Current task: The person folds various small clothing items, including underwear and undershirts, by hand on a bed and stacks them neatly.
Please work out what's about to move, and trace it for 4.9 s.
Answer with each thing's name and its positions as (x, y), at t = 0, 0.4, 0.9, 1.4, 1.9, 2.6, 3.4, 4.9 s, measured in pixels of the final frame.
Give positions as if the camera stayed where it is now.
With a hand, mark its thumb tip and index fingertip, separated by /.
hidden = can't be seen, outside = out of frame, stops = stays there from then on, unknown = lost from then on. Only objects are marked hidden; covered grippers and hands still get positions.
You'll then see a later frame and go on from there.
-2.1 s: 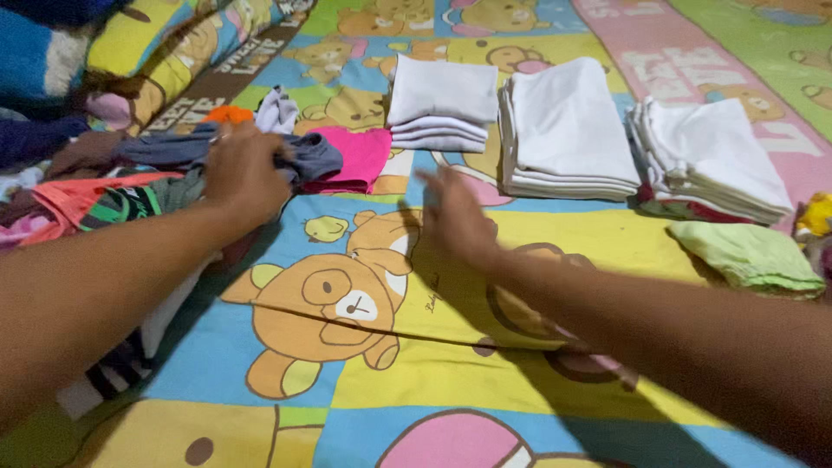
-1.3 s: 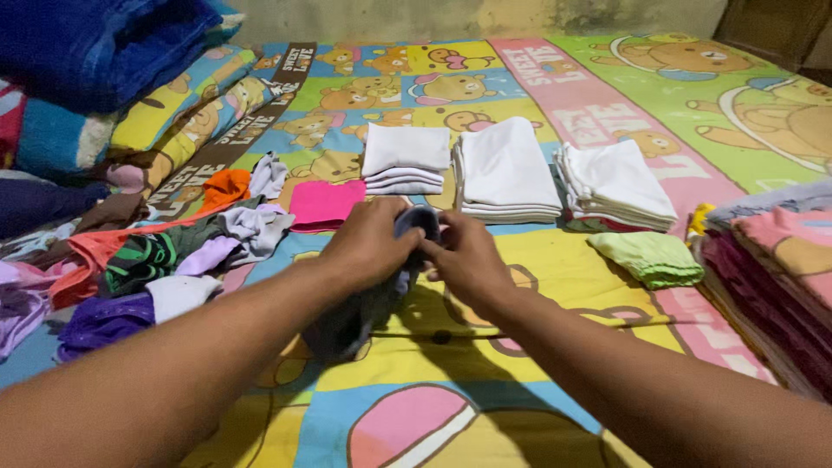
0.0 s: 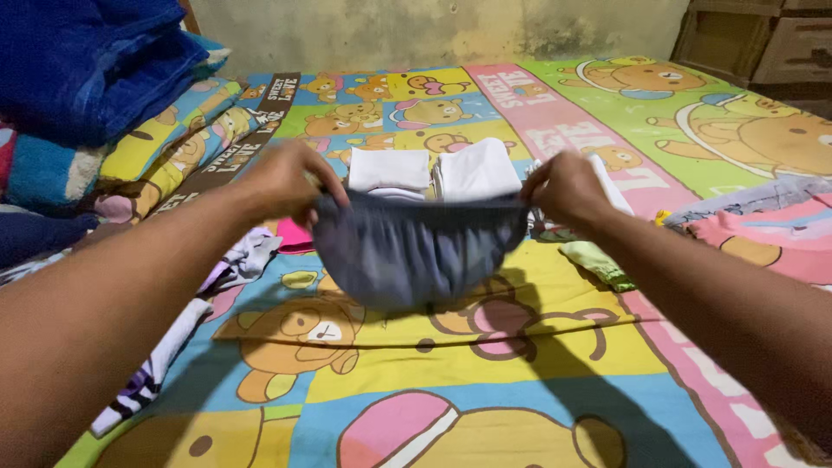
gray-blue underwear: (416, 247) (429, 205) (424, 168) (425, 318) (425, 316) (433, 317) (424, 310) (436, 344)
left hand: (314, 198)/(340, 201) (317, 155)/(329, 156) (313, 155)/(316, 155) (347, 375)/(314, 376) (417, 315)/(408, 284) (403, 322)/(396, 288) (394, 249)/(376, 255) (421, 330)/(398, 299)
right hand: (532, 196)/(522, 194) (542, 132)/(541, 144) (545, 133)/(535, 118) (538, 350)/(535, 350) (419, 307)/(422, 279) (477, 326)/(468, 291) (443, 252)/(455, 231) (442, 320)/(470, 286)

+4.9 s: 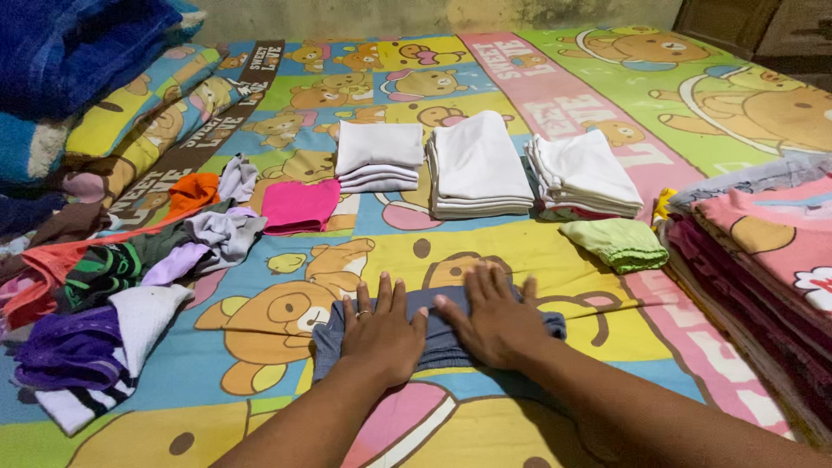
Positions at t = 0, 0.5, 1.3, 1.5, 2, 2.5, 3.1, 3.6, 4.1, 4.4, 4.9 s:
gray-blue underwear: (435, 328) (412, 324) (419, 323) (400, 328) (401, 326) (460, 318) (452, 300) (445, 294) (423, 246) (309, 219) (271, 264)
left hand: (420, 313)/(396, 281) (480, 319)/(445, 283) (408, 292)/(400, 247) (352, 296)/(321, 262) (355, 334)/(302, 340) (449, 271)/(430, 280) (406, 299)/(400, 280) (431, 295)/(423, 322) (409, 254)/(420, 258) (295, 216)/(297, 217) (252, 270)/(226, 286)
right hand: (442, 303)/(470, 268) (531, 324)/(559, 296) (436, 314)/(443, 298) (396, 336)/(417, 303) (416, 352)/(422, 311) (485, 296)/(464, 282) (435, 339)/(434, 290) (437, 332)/(439, 298) (438, 239)/(433, 257) (396, 263)/(394, 280) (397, 288)/(389, 314)

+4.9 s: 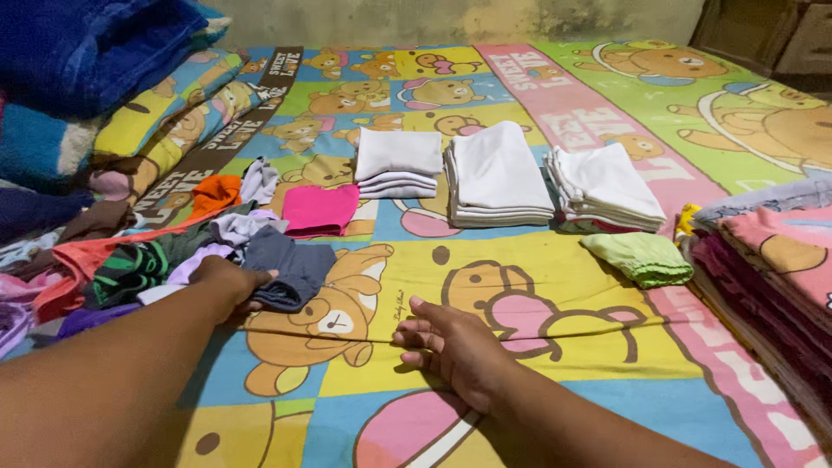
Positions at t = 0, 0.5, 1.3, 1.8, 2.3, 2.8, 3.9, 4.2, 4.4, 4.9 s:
white tank undershirt: hidden hidden hidden hidden hidden outside (85, 163) (155, 123) (199, 127) (420, 183)
left hand: (271, 275)/(245, 291) (221, 244)/(203, 257) (86, 202)/(88, 229) (69, 249)/(95, 260) outside outside (10, 137)/(49, 133) (66, 65)/(101, 70) (130, 44)/(171, 53) (287, 90)/(333, 94)
right hand: (417, 296)/(407, 322) (431, 299)/(416, 312) (441, 316)/(425, 322) (450, 313)/(434, 318) (253, 258)/(271, 275) outside (134, 128)/(97, 126) (215, 32)/(178, 58) (296, 87)/(296, 62) (564, 80)/(544, 87)

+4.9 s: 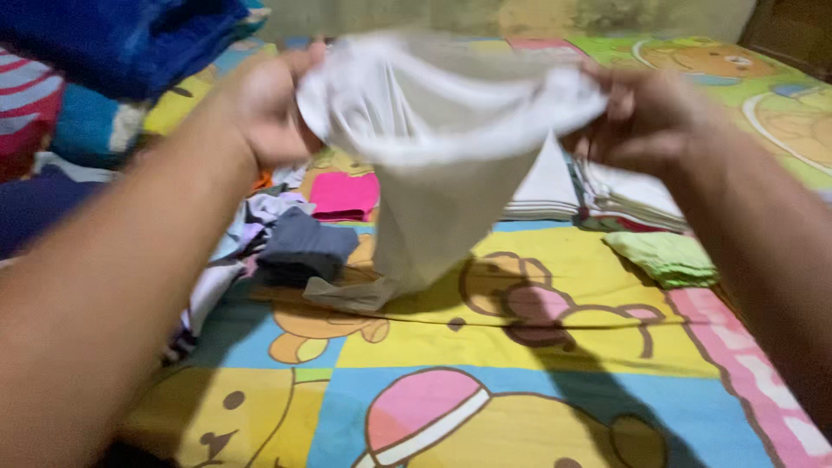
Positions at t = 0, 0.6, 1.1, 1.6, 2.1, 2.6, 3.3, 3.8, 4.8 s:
white tank undershirt: (442, 162) (494, 243) (472, 283) (488, 282) (486, 293) (485, 308) (463, 273) (442, 247) (447, 225)
left hand: (321, 69)/(362, 74) (392, 181)/(396, 170) (456, 193)/(466, 214) (471, 241)/(469, 249) (458, 252)/(451, 258) (467, 210)/(488, 224) (414, 193)/(435, 206) (391, 159)/(421, 165) (357, 134)/(377, 149)
right hand: (589, 63)/(569, 70) (623, 200)/(615, 200) (517, 260)/(510, 230) (520, 218)/(496, 239) (502, 231)/(486, 250) (502, 241)/(485, 257) (540, 215)/(537, 215) (570, 206)/(569, 212) (618, 172)/(611, 178)

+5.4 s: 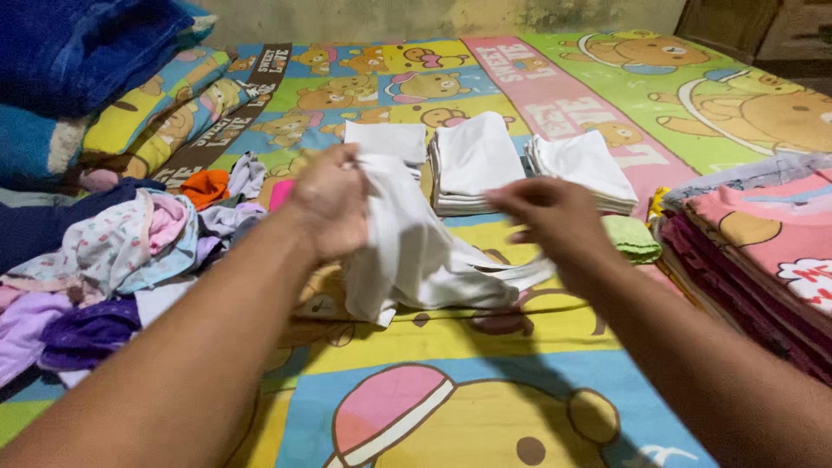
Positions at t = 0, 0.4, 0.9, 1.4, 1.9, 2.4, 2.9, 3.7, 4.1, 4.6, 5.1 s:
white tank undershirt: (410, 247) (456, 231) (481, 253) (471, 188) (471, 88) (460, 89) (434, 47) (450, 346) (448, 334) (450, 338) (443, 245)
left hand: (365, 147)/(405, 161) (422, 213)/(442, 218) (365, 258)/(368, 234) (362, 114)/(368, 120) outside outside outside (364, 304)/(345, 324) (349, 243)/(353, 259) (362, 264)/(366, 280) (333, 166)/(339, 171)
right hand: (496, 201)/(500, 200) (531, 147)/(523, 149) (557, 246)/(563, 231) (607, 129)/(599, 138) outside (659, 14)/(647, 27) (660, 43)/(640, 62) (521, 287)/(538, 312) (538, 239)/(540, 252) (513, 271)/(514, 287) (560, 161)/(559, 169)

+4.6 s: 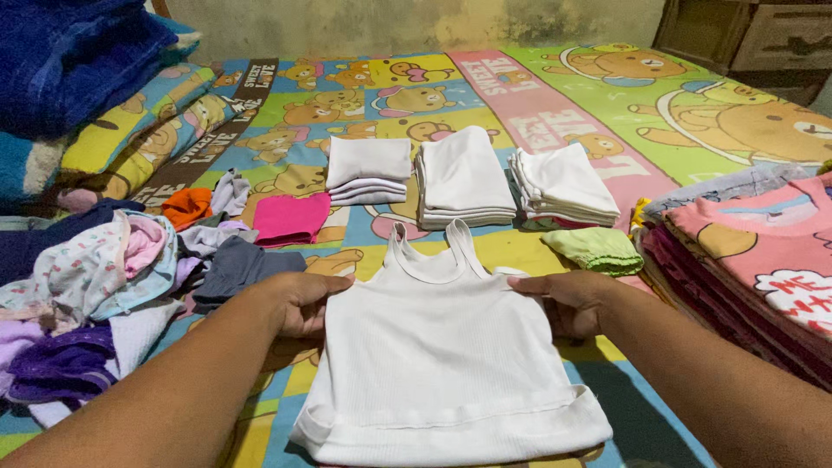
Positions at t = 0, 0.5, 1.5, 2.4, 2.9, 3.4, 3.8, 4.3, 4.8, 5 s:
white tank undershirt: (442, 354) (434, 258) (445, 146) (436, 312) (439, 316) (435, 311) (435, 317) (386, 312) (397, 326) (396, 327)
left hand: (353, 279)/(357, 295) (322, 181)/(328, 186) (291, 94)/(292, 97) (423, 329)/(423, 302) (443, 327)/(420, 292) (452, 333)/(424, 293) (579, 388)/(549, 352) (417, 284)/(420, 297) (350, 328)/(325, 337) (342, 339)/(328, 337)
right hand: (504, 284)/(506, 300) (548, 173)/(547, 182) (599, 92)/(602, 100) (425, 318)/(426, 311) (506, 242)/(503, 233) (525, 279)/(545, 269) (513, 268)/(527, 279) (439, 208)/(444, 213) (375, 265)/(373, 275) (358, 264)/(366, 281)

